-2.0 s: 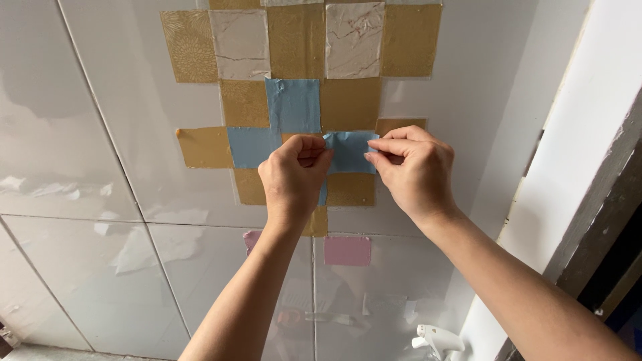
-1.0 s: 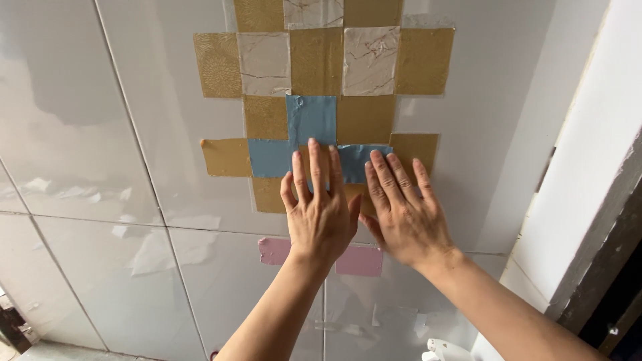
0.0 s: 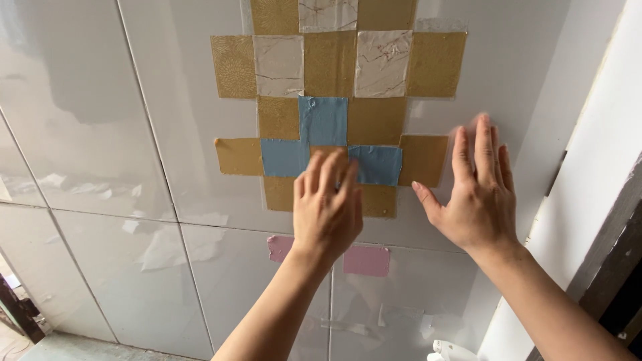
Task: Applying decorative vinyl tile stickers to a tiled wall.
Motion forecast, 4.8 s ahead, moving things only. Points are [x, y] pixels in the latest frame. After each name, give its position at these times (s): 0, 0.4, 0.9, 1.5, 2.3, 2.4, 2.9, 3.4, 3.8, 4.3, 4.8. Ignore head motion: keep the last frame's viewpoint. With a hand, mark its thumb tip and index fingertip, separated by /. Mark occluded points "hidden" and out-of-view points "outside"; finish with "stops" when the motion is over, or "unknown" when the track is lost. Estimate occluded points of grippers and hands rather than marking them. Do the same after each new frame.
blue vinyl sticker: [375, 164] [380, 166] [389, 166] [357, 137] [301, 229] [299, 234] [296, 245] [295, 229] [300, 230] [306, 252] [317, 254]
left hand: [353, 191]/[349, 159] [368, 173]/[380, 143] [379, 151]/[378, 142] [345, 135]/[346, 131] [292, 220]/[285, 216] [289, 224]/[284, 221] [288, 236]/[282, 231] [294, 222]/[284, 221] [308, 203]/[299, 183] [308, 218]/[301, 206] [314, 215]/[310, 215]
right hand: [416, 185]/[463, 128] [417, 191]/[455, 135] [416, 187]/[456, 133] [401, 207]/[420, 159] [344, 193]/[348, 194] [345, 191]/[349, 194] [344, 189]/[342, 197] [353, 210]/[344, 216] [342, 210]/[344, 197] [350, 200]/[347, 205] [368, 192]/[363, 203]

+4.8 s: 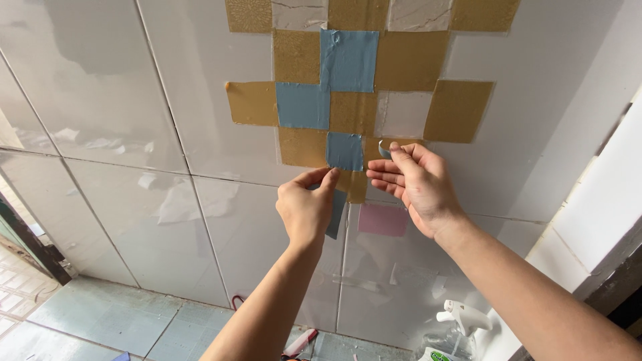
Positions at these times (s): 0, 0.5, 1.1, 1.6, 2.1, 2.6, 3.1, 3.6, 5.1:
blue vinyl sticker: [336, 213] [347, 206] [333, 192] [314, 300] [319, 334] [305, 295] [248, 320] [210, 339] hidden
small blue vinyl sticker: [345, 151] [343, 155] [344, 154] [325, 252] [327, 273] [314, 236] [239, 287] [172, 298] hidden
left hand: [335, 170]/[329, 171] [332, 166]/[329, 171] [325, 144]/[320, 156] [319, 251]/[312, 237] [314, 296]/[311, 272] [300, 252]/[295, 250] [245, 275]/[240, 269] [200, 293]/[186, 274] outside
right hand: [395, 145]/[389, 159] [393, 154]/[387, 164] [391, 160]/[384, 167] [338, 258]/[330, 255] [328, 284]/[320, 292] [298, 256]/[322, 245] [276, 257]/[262, 248] [218, 266]/[220, 256] outside

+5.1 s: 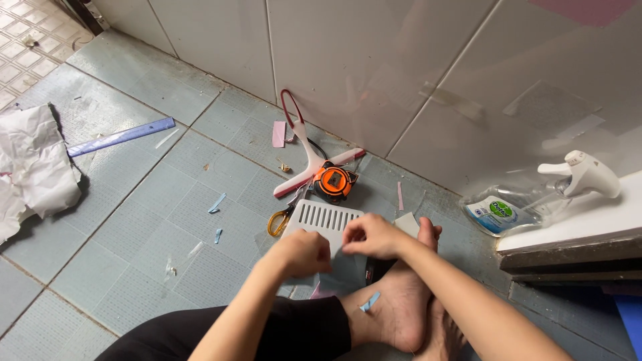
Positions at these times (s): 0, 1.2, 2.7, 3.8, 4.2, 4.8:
blue vinyl sticker: hidden [289, 239] [283, 234] [340, 195] [317, 219] [320, 231]
blue vinyl sticker: [343, 267] [340, 202] [316, 208] hidden hidden [317, 241]
blue vinyl sticker: hidden [364, 225] [331, 249] [345, 251] stops
left hand: [323, 273]/[318, 261] [317, 210]/[312, 205] [297, 206]/[308, 192] [336, 226]/[335, 222] [302, 198]/[297, 195] [307, 201]/[302, 198]
right hand: [346, 251]/[347, 246] [359, 194]/[370, 207] [335, 274]/[333, 248] [352, 185]/[348, 193] [319, 223]/[323, 218] [308, 242]/[312, 226]

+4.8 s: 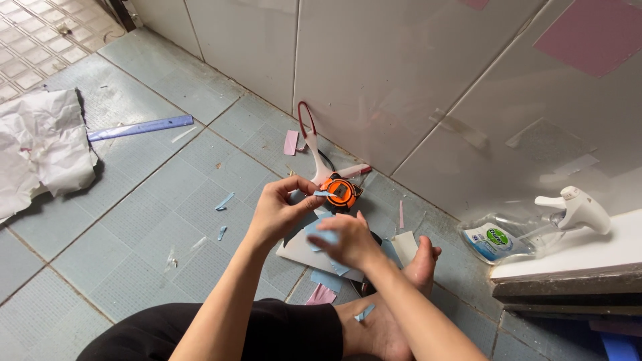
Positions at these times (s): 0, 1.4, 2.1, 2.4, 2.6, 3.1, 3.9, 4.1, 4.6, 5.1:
small blue vinyl sticker: [323, 194] hidden hidden hidden hidden hidden hidden hidden hidden outside
blue vinyl sticker: [326, 239] [362, 169] [365, 169] [368, 161] [362, 145] [345, 151] [368, 115] [383, 136] [375, 148] [351, 201]
blue vinyl scrap: [225, 202] [225, 202] [231, 196] [281, 180] [364, 203] hidden hidden hidden hidden hidden
left hand: [320, 198]/[315, 196] [219, 189]/[214, 184] [228, 197]/[222, 198] [275, 189]/[273, 186] [342, 213]/[338, 206] [355, 217]/[359, 200] [310, 173]/[306, 176] [199, 148]/[193, 149] [187, 141]/[200, 121] [328, 183]/[339, 178]
right hand: [315, 241]/[320, 226] [382, 169]/[380, 165] [387, 166]/[383, 164] [382, 168]/[379, 160] [365, 174]/[367, 150] [399, 173]/[364, 151] [452, 140]/[395, 115] [431, 144]/[410, 138] [407, 150]/[403, 147] [424, 148]/[381, 143]

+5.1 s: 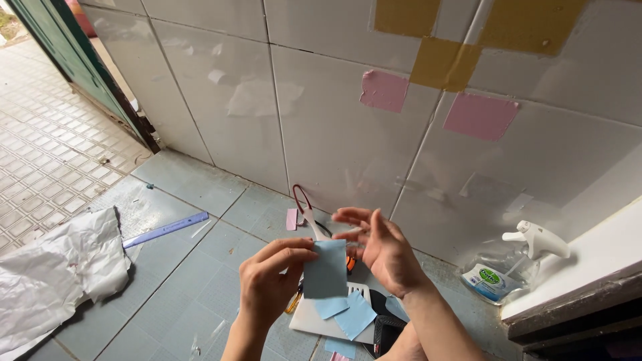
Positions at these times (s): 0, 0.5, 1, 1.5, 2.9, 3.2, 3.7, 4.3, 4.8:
blue vinyl sticker: [325, 269] [323, 257] [416, 177] outside [560, 7] outside outside [545, 38] outside
left hand: [305, 256]/[311, 251] [330, 234]/[333, 223] [389, 180]/[383, 175] outside/[487, 9] [512, 17]/[523, 3] outside outside [518, 17]/[501, 18] outside
right hand: [369, 219]/[342, 217] [340, 268]/[332, 240] [457, 184]/[441, 151] outside outside outside outside [583, 29]/[586, 24] outside

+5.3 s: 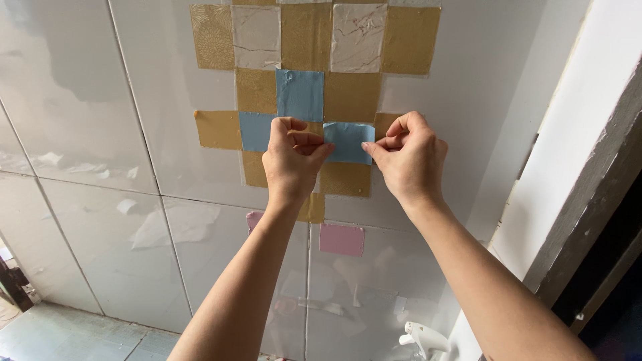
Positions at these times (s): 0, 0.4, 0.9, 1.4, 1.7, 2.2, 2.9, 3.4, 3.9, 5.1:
blue vinyl sticker: hidden hidden hidden hidden hidden hidden outside outside outside [279, 112]
blue vinyl sticker: [349, 142] [349, 143] [347, 142] [346, 142] [348, 142] [346, 135] [339, 152] [342, 148] stops
blue vinyl sticker: hidden hidden hidden hidden hidden hidden outside outside outside [276, 158]
white plastic scraper: hidden hidden hidden hidden hidden hidden outside outside [260, 360] [276, 140]
left hand: [332, 144]/[305, 129] [333, 144]/[306, 129] [332, 143]/[306, 129] [332, 142]/[307, 127] [335, 142]/[307, 126] [344, 177]/[347, 143] outside/[236, 344] outside outside/[241, 347] [273, 139]/[262, 141]
right hand: [368, 141]/[391, 138] [368, 140]/[392, 138] [360, 141]/[387, 141] [373, 159]/[371, 154] [364, 197]/[357, 159] [352, 200]/[354, 152] [355, 208]/[354, 151] [357, 200]/[364, 151] [359, 198]/[357, 141] [386, 205]/[385, 151]

